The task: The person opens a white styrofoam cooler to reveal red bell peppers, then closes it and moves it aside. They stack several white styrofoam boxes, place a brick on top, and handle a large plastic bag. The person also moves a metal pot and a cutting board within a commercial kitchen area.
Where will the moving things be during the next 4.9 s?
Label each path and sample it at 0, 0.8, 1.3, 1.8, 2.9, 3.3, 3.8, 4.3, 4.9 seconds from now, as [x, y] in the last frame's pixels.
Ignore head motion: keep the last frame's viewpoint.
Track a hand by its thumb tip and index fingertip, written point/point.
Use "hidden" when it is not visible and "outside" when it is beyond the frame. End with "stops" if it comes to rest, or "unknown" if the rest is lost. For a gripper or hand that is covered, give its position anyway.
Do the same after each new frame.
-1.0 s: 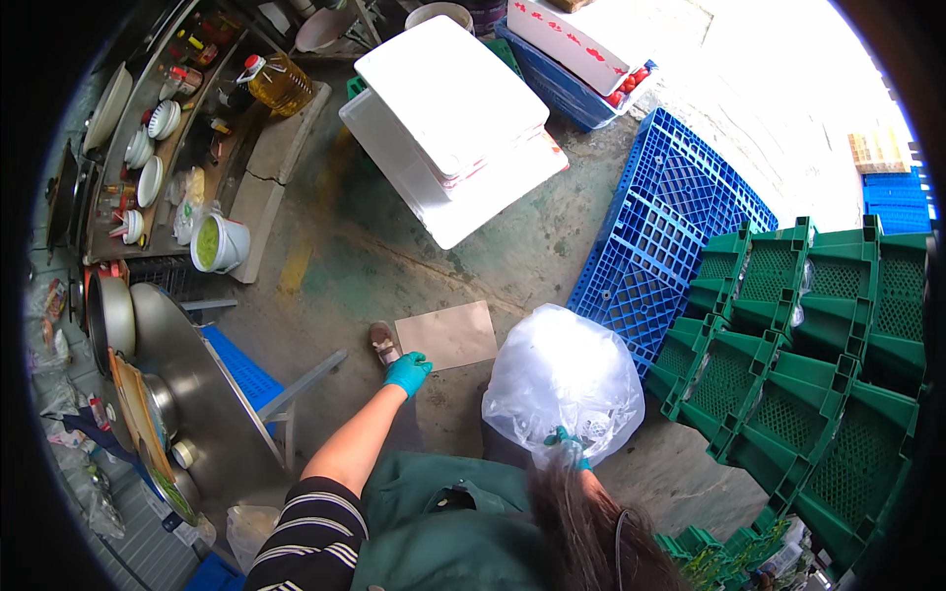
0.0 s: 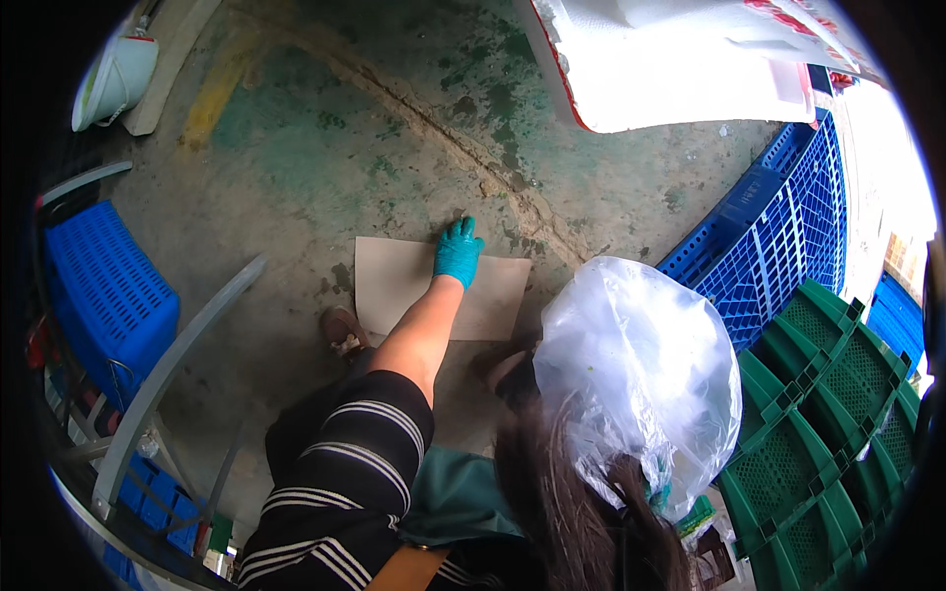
brown cardboard sheet: [440, 290] outside [685, 587] [868, 421] hidden hidden hidden hidden hidden
large translucent white plastic bag: [639, 377] [818, 550] hidden hidden hidden hidden hidden hidden hidden
left hand: [477, 248]/[477, 226] outside unknown
right hand: [582, 478]/[565, 478] outside/[756, 571] unknown

